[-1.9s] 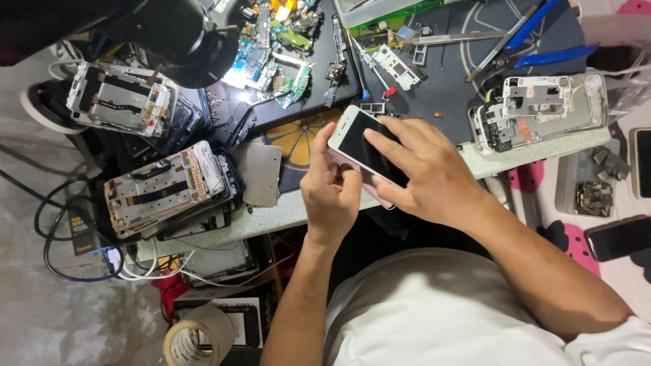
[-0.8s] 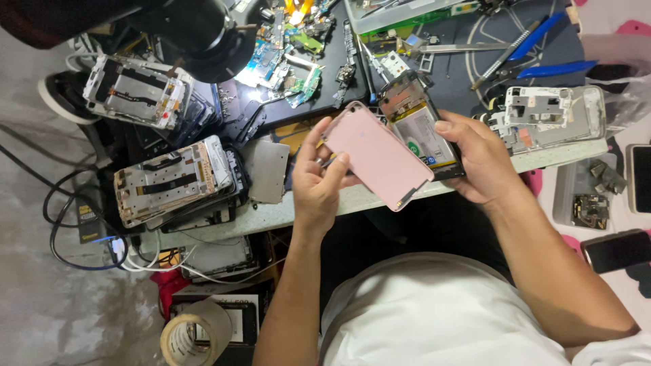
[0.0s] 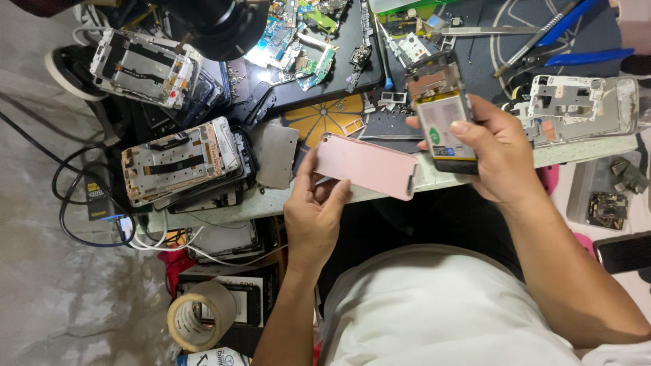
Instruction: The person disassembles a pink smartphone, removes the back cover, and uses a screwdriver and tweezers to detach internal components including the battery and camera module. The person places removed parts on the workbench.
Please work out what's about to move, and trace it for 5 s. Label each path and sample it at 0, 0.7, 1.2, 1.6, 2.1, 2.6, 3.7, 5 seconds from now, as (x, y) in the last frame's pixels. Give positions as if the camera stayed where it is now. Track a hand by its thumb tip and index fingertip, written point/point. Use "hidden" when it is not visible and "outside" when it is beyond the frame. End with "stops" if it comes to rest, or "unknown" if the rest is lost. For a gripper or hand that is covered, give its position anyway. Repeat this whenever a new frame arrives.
smartphone body with battery: (444, 115) (444, 126) (445, 129) (441, 136) (447, 130) (460, 124) (420, 134) (376, 133)
pink phone back cover: (365, 167) (393, 146) (393, 146) (393, 146) (393, 146) (398, 151) (386, 143) (386, 143)
left hand: (345, 183)/(318, 147) (353, 125)/(349, 117) (362, 122)/(355, 125) (352, 128)/(350, 133) (378, 154)/(379, 152) (392, 183)/(381, 135) (402, 154)/(388, 119) (364, 144)/(370, 124)
right hand: (454, 125)/(433, 100) (460, 132)/(429, 108) (462, 133)/(430, 113) (454, 143)/(428, 126) (457, 137)/(434, 118) (472, 133)/(449, 105) (438, 131)/(426, 124) (418, 129)/(414, 105)

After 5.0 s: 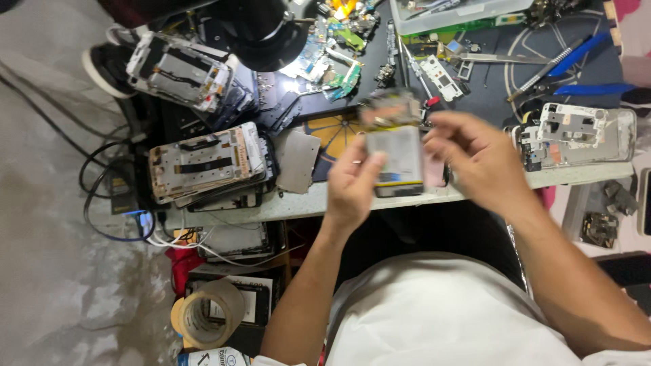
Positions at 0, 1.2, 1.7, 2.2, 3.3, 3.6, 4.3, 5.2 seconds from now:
smartphone body with battery: (393, 144) (383, 157) (385, 156) (389, 166) stops
silver screwdriver with red cap: (419, 77) (423, 73) (469, 49) (461, 137) (446, 145) (436, 151) (434, 156) hidden
left hand: (380, 155)/(386, 135) (375, 160)/(360, 135) (379, 162)/(365, 137) (382, 167)/(371, 142) (396, 193)/(382, 156) stops
right hand: (433, 143)/(430, 120) (436, 90)/(439, 83) (499, 46)/(501, 47) (458, 143)/(465, 124) (447, 150)/(457, 132) (432, 156)/(443, 138) (432, 160)/(438, 144) (415, 171)/(421, 154)

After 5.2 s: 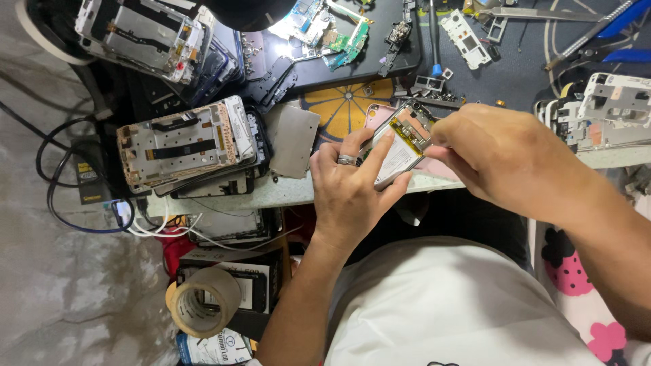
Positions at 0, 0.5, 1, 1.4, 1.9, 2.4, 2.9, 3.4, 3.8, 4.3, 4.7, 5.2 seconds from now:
smartphone body with battery: (398, 144) (397, 144) (394, 146) (394, 148) (379, 143) (370, 131) (372, 131) (373, 133) (373, 132) (374, 132) (374, 131) (375, 121)
silver screwdriver with red cap: hidden hidden (431, 145) hidden hidden hidden hidden hidden hidden hidden hidden (440, 107)
left hand: (405, 176)/(390, 134) (404, 177)/(390, 136) (403, 176)/(390, 135) (402, 177)/(389, 135) (388, 157)/(370, 128) (386, 150)/(380, 132) (386, 148)/(383, 132) (389, 149)/(386, 131) (395, 144)/(386, 130) stops
right hand: (429, 158)/(439, 139) (443, 163)/(434, 143) (432, 162)/(435, 135) (427, 156)/(438, 132) (423, 145)/(418, 117) (420, 134)/(396, 113) (404, 117)/(425, 111) (408, 123)/(397, 102) (405, 122)/(394, 98) (410, 126)/(392, 100) (407, 123)/(400, 97) (433, 120)/(441, 89)

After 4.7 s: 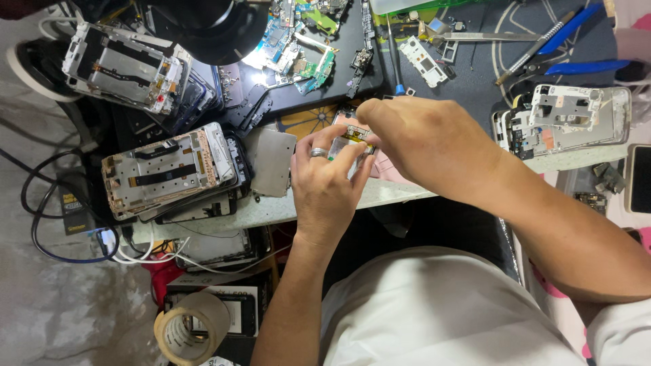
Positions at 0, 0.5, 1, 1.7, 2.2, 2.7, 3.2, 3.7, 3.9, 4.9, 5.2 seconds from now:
silver screwdriver with red cap: hidden (405, 125) (415, 128) (399, 131) (381, 130) (383, 120) (384, 111) (381, 131) hidden hidden hidden
left hand: (371, 159)/(363, 146) (370, 158)/(361, 143) (381, 158)/(372, 155) (371, 170)/(354, 152) stops
right hand: (377, 140)/(368, 117) (401, 137)/(403, 109) (401, 141)/(414, 112) (391, 144)/(397, 121) (383, 140)/(387, 124) (380, 135)/(388, 129) (385, 122)/(412, 116) (377, 146)/(388, 120) (392, 135)/(423, 123) (385, 148)/(372, 141) (391, 136)/(392, 133)

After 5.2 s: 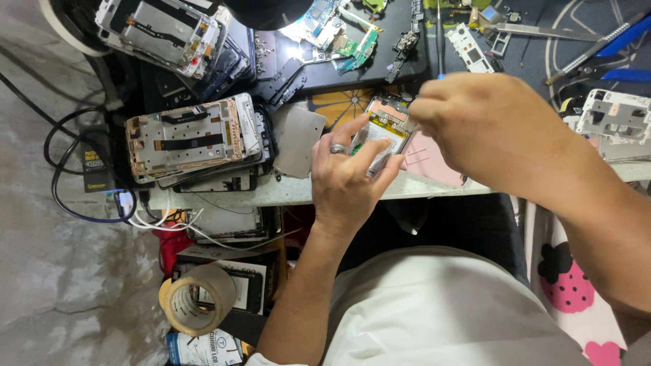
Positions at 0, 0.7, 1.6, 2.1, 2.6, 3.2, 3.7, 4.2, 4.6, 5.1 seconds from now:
silver screwdriver with red cap: hidden hidden hidden (423, 130) (426, 121) (406, 120) hidden hidden hidden hidden
left hand: (400, 161)/(385, 143) (399, 159)/(384, 141) (398, 161)/(383, 143) (403, 152)/(395, 128) (409, 155)/(396, 143) (398, 162)/(376, 135) stops
right hand: (431, 129)/(433, 126) (434, 133)/(416, 121) (424, 137)/(411, 113) (444, 142)/(434, 127) (431, 133)/(435, 115) (408, 129)/(406, 111) (396, 129)/(409, 113) (414, 120)/(431, 117) (409, 123)/(425, 120) (393, 132)/(403, 126)

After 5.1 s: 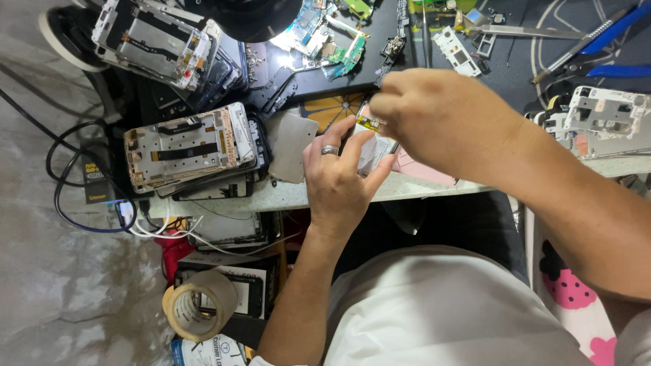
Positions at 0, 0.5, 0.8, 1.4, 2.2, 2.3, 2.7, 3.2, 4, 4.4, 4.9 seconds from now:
silver screwdriver with red cap: hidden hidden hidden (401, 125) (455, 109) (450, 114) (413, 127) (414, 122) (402, 128) (394, 137) (409, 119)
left hand: (389, 160)/(369, 135) (394, 162)/(374, 138) (395, 161)/(373, 135) (393, 154)/(375, 135) (395, 152)/(385, 142) (395, 159)/(370, 128) (400, 171)/(363, 120) stops
right hand: (384, 131)/(393, 125) (392, 129)/(393, 108) (394, 126)/(406, 113) (413, 129)/(406, 118) (471, 110)/(494, 114) (456, 125)/(475, 116) (401, 139)/(408, 128) (402, 133)/(409, 129) (400, 136)/(407, 129) (405, 143)/(409, 140) (403, 135)/(409, 128)

